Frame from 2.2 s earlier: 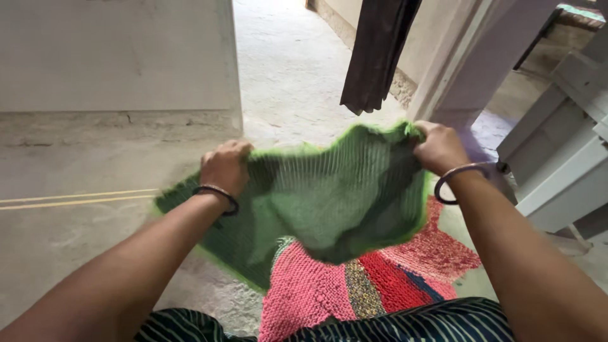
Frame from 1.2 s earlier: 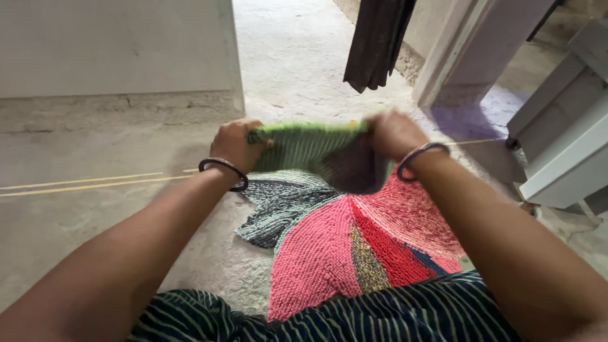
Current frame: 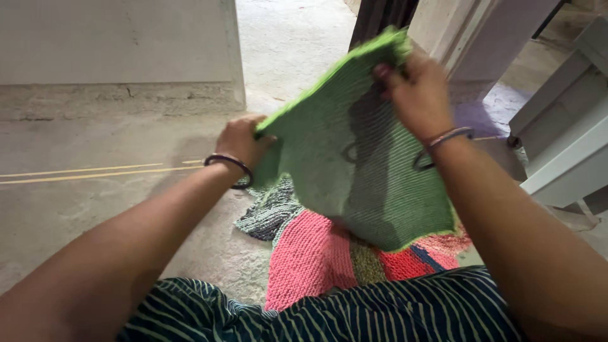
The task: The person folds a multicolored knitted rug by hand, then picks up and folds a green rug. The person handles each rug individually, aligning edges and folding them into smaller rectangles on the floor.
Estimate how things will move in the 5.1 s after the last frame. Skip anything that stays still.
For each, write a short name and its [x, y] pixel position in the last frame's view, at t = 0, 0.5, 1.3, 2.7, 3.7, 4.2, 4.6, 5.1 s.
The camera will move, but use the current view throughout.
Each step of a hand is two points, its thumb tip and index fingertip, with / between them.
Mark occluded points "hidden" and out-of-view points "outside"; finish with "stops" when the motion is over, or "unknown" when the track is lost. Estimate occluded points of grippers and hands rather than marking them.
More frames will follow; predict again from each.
green artificial grass mat: [361, 147] [333, 142] [337, 152] [366, 138] [303, 160] [323, 162] [338, 138] [370, 108]
left hand: [275, 137]/[267, 114] [264, 99]/[260, 87] [272, 90]/[264, 81] [279, 140]/[277, 128] [248, 117]/[249, 107] [280, 134]/[264, 123] [251, 118]/[251, 116] [289, 73]/[292, 72]
right hand: [378, 72]/[377, 69] [415, 75]/[419, 73] [420, 88]/[429, 75] [420, 51]/[418, 38] [421, 118]/[407, 113] [428, 109]/[421, 98] [452, 81]/[443, 70] [478, 102]/[472, 93]

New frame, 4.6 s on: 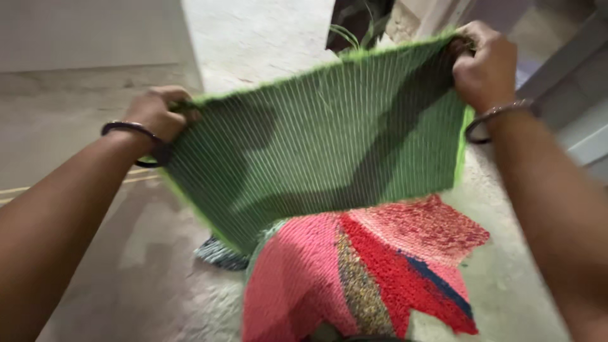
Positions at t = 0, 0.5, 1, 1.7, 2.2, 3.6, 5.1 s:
green artificial grass mat: [318, 143] [359, 100] outside hidden hidden hidden hidden
left hand: [199, 121]/[199, 118] [247, 55]/[251, 54] outside unknown
right hand: [463, 62]/[452, 46] [493, 88]/[483, 75] outside unknown

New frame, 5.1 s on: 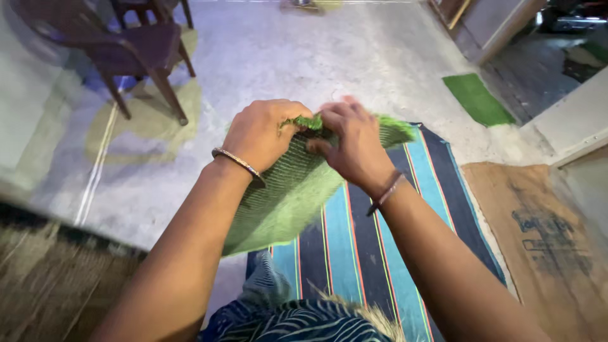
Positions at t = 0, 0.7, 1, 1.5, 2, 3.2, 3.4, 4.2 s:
green artificial grass mat: [295, 181] [359, 67] [398, 42] outside outside outside outside [526, 9]
left hand: [297, 127]/[310, 114] [347, 43]/[338, 40] [378, 7]/outside [401, 16]/[400, 11] outside outside outside [519, 7]/[521, 1]
right hand: [310, 147]/[319, 121] [401, 53]/[413, 56] [448, 10]/outside outside outside outside outside [544, 16]/[541, 15]

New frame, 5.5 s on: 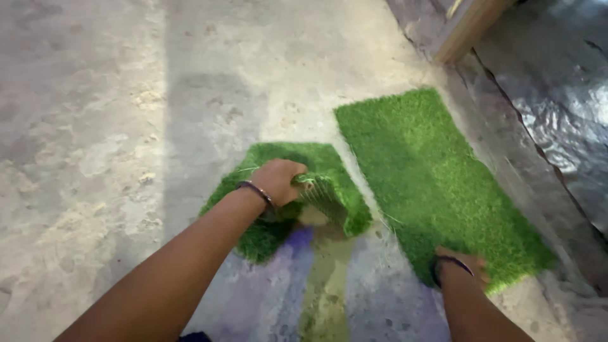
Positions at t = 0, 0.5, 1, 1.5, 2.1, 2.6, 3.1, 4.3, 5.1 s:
green artificial grass mat: [290, 198] [296, 195] [295, 202] [283, 202] [258, 223] [281, 190] [279, 147] outside [399, 161]
green artificial grass mat with frayed edge: [437, 185] [436, 186] [422, 137] [417, 56] [227, 62] [87, 32] [146, 174] stops
left hand: [309, 187]/[303, 178] [283, 195]/[281, 182] [294, 174]/[289, 162] [290, 149]/[286, 132] [245, 170]/[248, 148] [251, 146]/[265, 125] [211, 79]/[211, 60] outside [368, 239]/[379, 228]
right hand: [438, 248]/[486, 264] [454, 249]/[493, 257] [450, 135]/[481, 104] outside outside outside [295, 105]/[311, 93] outside [471, 239]/[459, 225]

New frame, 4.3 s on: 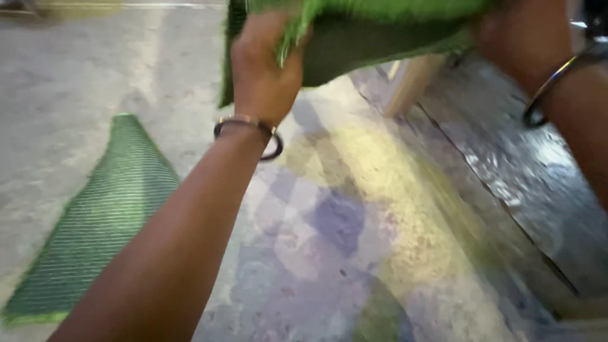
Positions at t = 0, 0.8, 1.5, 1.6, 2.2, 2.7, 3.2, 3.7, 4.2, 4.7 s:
green artificial grass mat: [356, 38] [364, 205] [391, 249] stops
green artificial grass mat with frayed edge: [100, 219] [100, 219] [100, 219] [100, 219] [100, 219] [125, 222] [152, 198] [219, 161] [274, 121] [287, 130]
left hand: [301, 38]/[297, 26] [338, 281]/[349, 269] [362, 321]/[367, 307] [347, 301]/[350, 289] [181, 313]/[200, 265] [162, 276]/[164, 266] [211, 222]/[211, 198] [156, 171]/[147, 160] [136, 85]/[118, 74] [114, 46]/[91, 31]
right hand: [471, 50]/[463, 29] [437, 276]/[426, 263] [463, 317]/[450, 305] [434, 299]/[421, 284] [256, 259]/[253, 246] [212, 265]/[208, 242] [230, 199]/[233, 181] [276, 112]/[270, 108] [337, 60]/[337, 60] [360, 56]/[351, 48]

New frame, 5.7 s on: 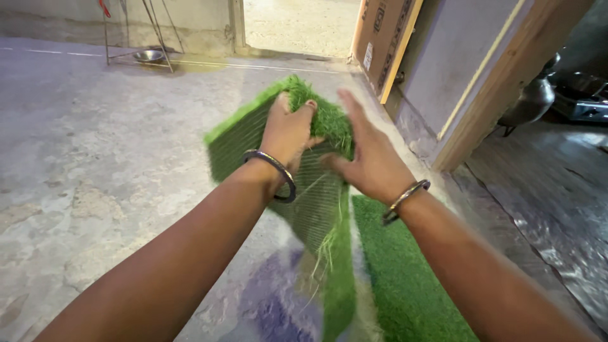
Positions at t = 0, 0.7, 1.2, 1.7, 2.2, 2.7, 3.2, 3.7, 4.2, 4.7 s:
green artificial grass mat with frayed edge: [309, 181] [318, 153] [337, 174] [345, 162] [327, 170] [320, 173] [319, 183] [332, 164] [318, 141] [323, 187]
left hand: [311, 100]/[305, 92] [235, 76]/[217, 72] [240, 92]/[244, 80] [236, 81]/[227, 77] [243, 102]/[225, 98] [236, 95]/[238, 100] [332, 117]/[319, 102] [274, 156]/[266, 138] [252, 81]/[235, 68] [315, 117]/[310, 107]
right hand: [328, 167]/[345, 97] [396, 155]/[396, 150] [424, 147]/[419, 137] [426, 135]/[426, 133] [431, 139]/[428, 140] [411, 155]/[412, 151] [343, 146]/[337, 123] [386, 95]/[380, 90] [414, 100]/[414, 93] [327, 137]/[339, 64]

